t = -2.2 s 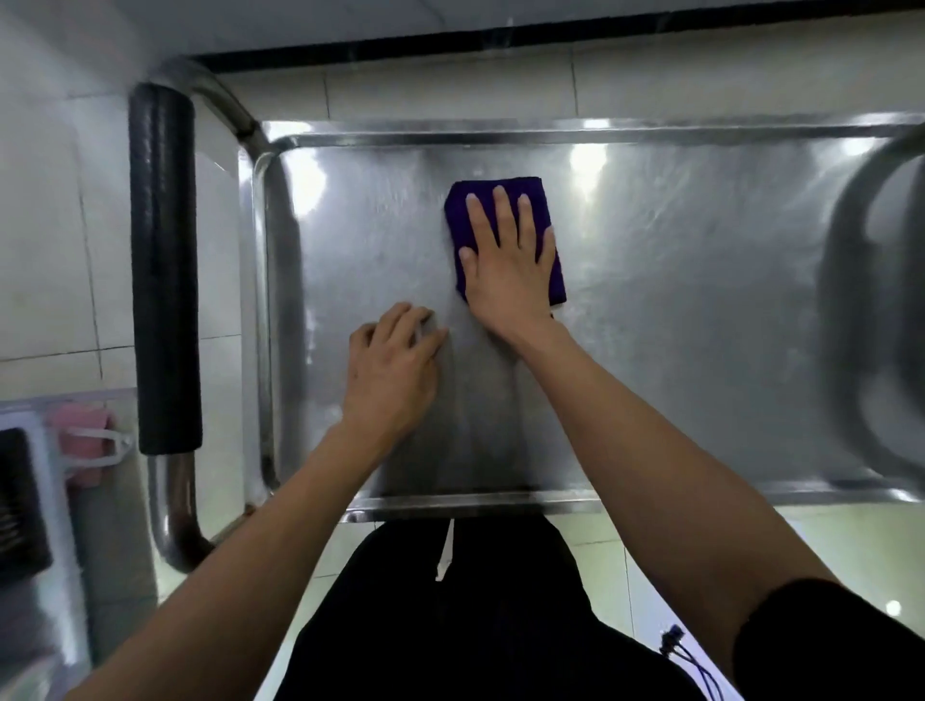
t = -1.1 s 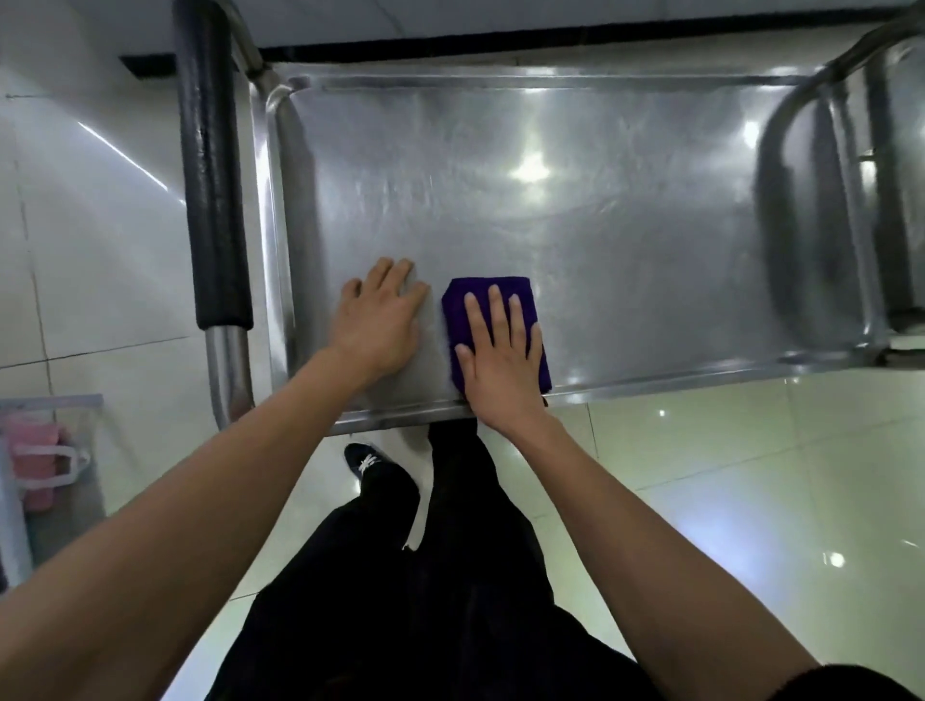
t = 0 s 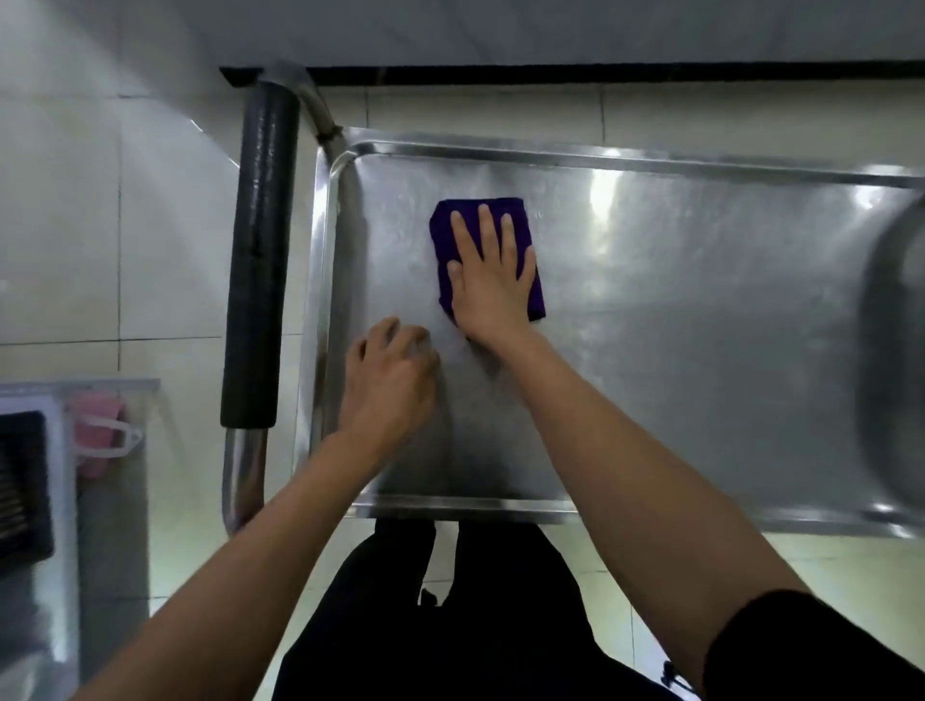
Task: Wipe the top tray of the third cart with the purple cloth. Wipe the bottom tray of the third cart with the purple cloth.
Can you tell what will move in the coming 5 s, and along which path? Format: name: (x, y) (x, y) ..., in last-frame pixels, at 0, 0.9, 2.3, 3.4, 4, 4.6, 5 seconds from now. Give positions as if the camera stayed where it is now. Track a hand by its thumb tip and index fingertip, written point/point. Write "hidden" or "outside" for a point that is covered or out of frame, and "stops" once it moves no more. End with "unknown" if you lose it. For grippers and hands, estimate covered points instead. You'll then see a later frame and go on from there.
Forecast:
purple cloth: (486, 260) (445, 304) (430, 300) (384, 245) (387, 484) (515, 520) (574, 587)
left hand: (433, 378)/(433, 362) (419, 438)/(420, 407) (406, 406)/(404, 386) (398, 445)/(395, 414) (361, 620)/(364, 583) (440, 635)/(437, 599) (477, 695)/(473, 645)
right hand: (458, 263)/(465, 215) (419, 319)/(407, 272) (409, 314)/(389, 271) (360, 260)/(338, 222) (365, 510)/(337, 471) (485, 535)/(480, 482) (564, 594)/(559, 545)

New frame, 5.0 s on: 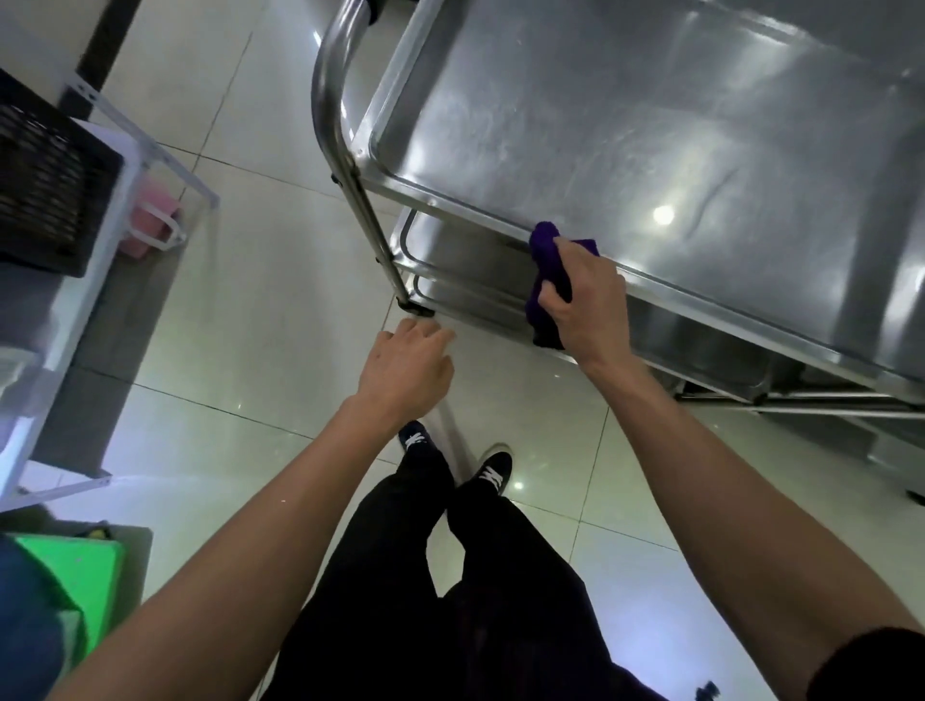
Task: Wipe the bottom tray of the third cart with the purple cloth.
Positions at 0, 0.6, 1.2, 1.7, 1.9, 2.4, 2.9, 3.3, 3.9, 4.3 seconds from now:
purple cloth: (558, 285) (467, 336) (450, 254) (430, 231) (430, 230) (496, 256) (602, 306) (596, 298) (493, 233) (446, 209)
left hand: (443, 356)/(450, 331) (388, 331)/(398, 312) (406, 288)/(407, 271) (403, 280)/(409, 266) (403, 280)/(410, 266) (455, 279)/(455, 271) (533, 306)/(531, 306) (522, 301)/(522, 296) (439, 263)/(436, 259) (436, 264)/(432, 257)
right hand: (549, 283)/(557, 243) (469, 330)/(479, 300) (451, 240)/(465, 217) (418, 230)/(420, 203) (420, 229)/(419, 203) (489, 254)/(493, 231) (601, 307)/(611, 286) (594, 294)/(603, 273) (485, 227)/(486, 204) (438, 206)/(434, 183)

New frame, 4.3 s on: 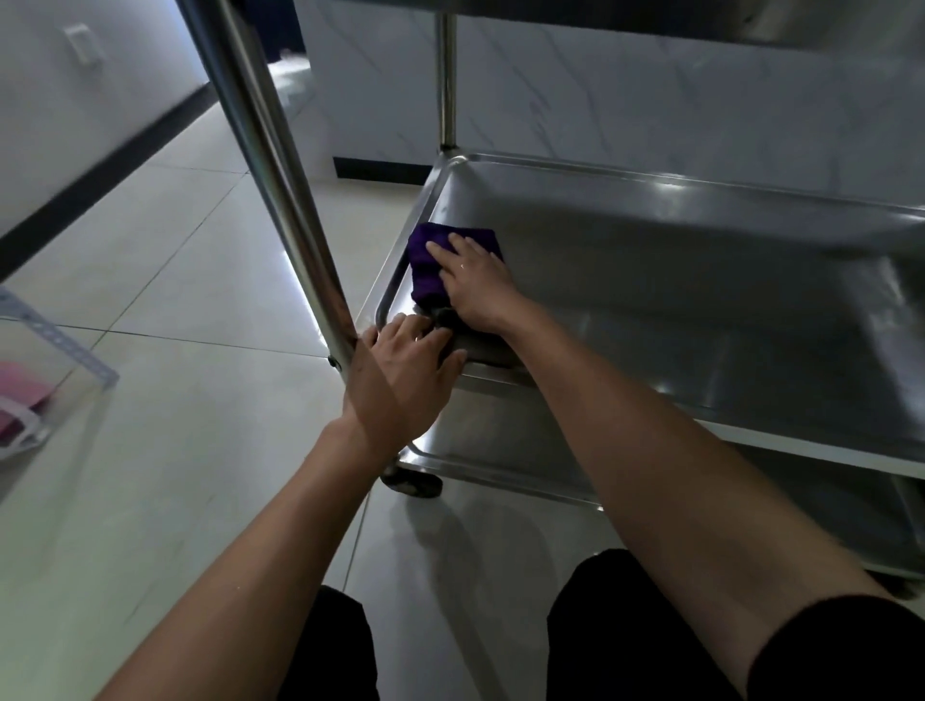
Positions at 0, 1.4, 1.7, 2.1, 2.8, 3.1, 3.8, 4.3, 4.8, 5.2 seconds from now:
purple cloth: (455, 276) (725, 365) (692, 361) (686, 367) outside outside outside (774, 335) (706, 317) (914, 359)
left hand: (459, 350)/(445, 346) (681, 406)/(646, 384) (655, 405)/(626, 381) (631, 411)/(623, 376) outside outside outside (685, 361)/(668, 369) (697, 365)/(672, 370) (912, 423)/(868, 418)
right hand: (442, 267)/(431, 240) (731, 364)/(720, 324) (697, 360)/(689, 321) (667, 357)/(685, 320) outside outside outside (757, 325)/(754, 288) (703, 308)/(695, 272) (913, 350)/(907, 313)

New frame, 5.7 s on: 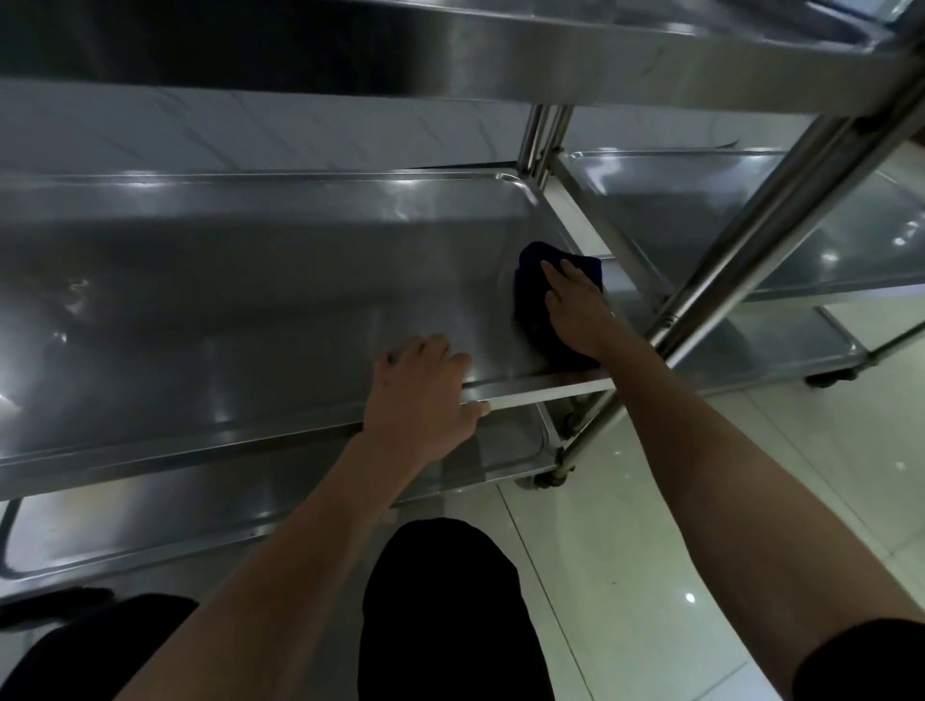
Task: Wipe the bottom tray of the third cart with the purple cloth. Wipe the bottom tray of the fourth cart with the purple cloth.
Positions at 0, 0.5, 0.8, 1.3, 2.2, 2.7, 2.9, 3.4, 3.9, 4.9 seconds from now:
purple cloth: (558, 302) (583, 366) (522, 373) (350, 383) (294, 349) (429, 326) (425, 328) (408, 339) (321, 472) hidden
left hand: (490, 400)/(466, 367) (491, 403)/(467, 365) (452, 412)/(439, 362) (271, 448)/(247, 384) (224, 439)/(189, 380) (338, 380)/(318, 375) (328, 375)/(322, 372) (315, 381)/(322, 374) (71, 526)/(112, 468) unknown
right hand: (551, 294)/(549, 264) (581, 364)/(584, 334) (509, 381)/(514, 343) (324, 391)/(333, 346) (269, 354)/(277, 310) (408, 327)/(418, 290) (394, 323)/(412, 291) (385, 347)/(395, 303) (319, 516)/(298, 425) unknown

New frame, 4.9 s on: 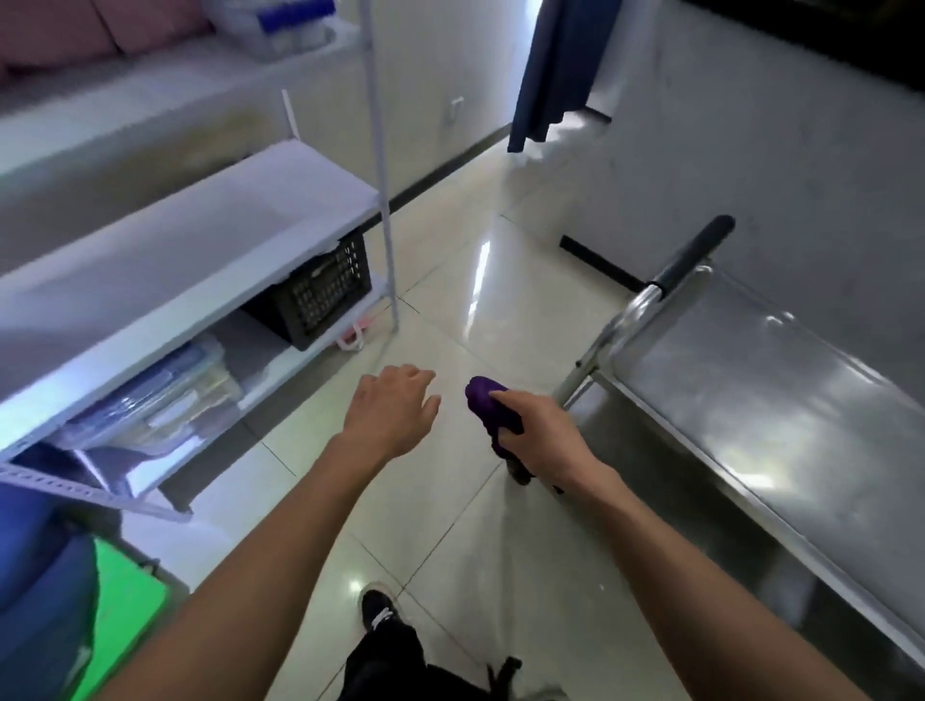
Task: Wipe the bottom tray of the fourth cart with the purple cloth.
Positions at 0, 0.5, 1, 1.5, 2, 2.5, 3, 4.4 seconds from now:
purple cloth: (497, 419) (465, 303) (527, 199) (583, 160) (652, 157) (727, 154) (794, 177) (901, 331)
left hand: (437, 392)/(428, 369) (418, 292)/(410, 282) (482, 191)/(475, 186) (543, 134)/(541, 135) (636, 120)/(638, 124) (713, 116)/(709, 123) (797, 147)/(804, 157) outside
right hand: (506, 434)/(494, 417) (471, 314)/(464, 305) (530, 206)/(523, 195) (582, 164)/(584, 150) (650, 157)/(661, 148) (726, 155)/(738, 150) (791, 174)/(808, 179) (897, 324)/(912, 347)

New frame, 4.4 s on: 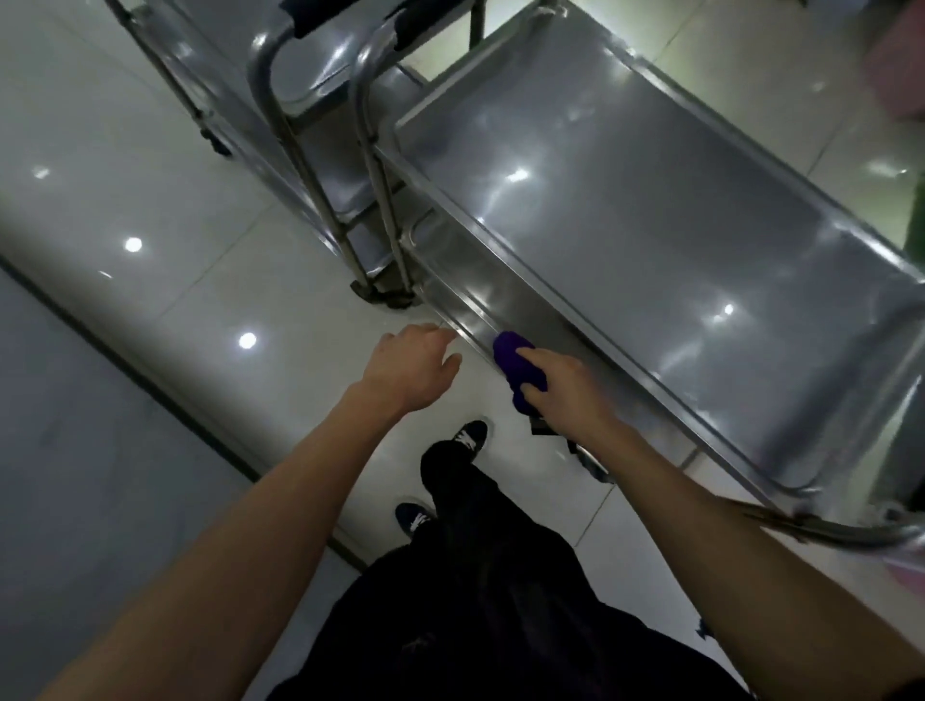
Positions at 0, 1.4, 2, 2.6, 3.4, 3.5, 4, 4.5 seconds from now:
purple cloth: (522, 376) (434, 331) (496, 286) (497, 284) (444, 232) (441, 229) (493, 280) (580, 361)
left hand: (456, 352)/(452, 329) (382, 272)/(396, 262) (438, 274)/(449, 267) (435, 266)/(441, 261) (411, 262)/(418, 255) (409, 263)/(416, 253) (456, 282)/(462, 275) (519, 330)/(524, 327)
right hand: (527, 386)/(520, 347) (430, 334)/(445, 312) (489, 284)/(501, 271) (492, 283)/(503, 265) (436, 230)/(441, 211) (434, 227)/(437, 207) (489, 277)/(497, 260) (578, 359)/(592, 346)

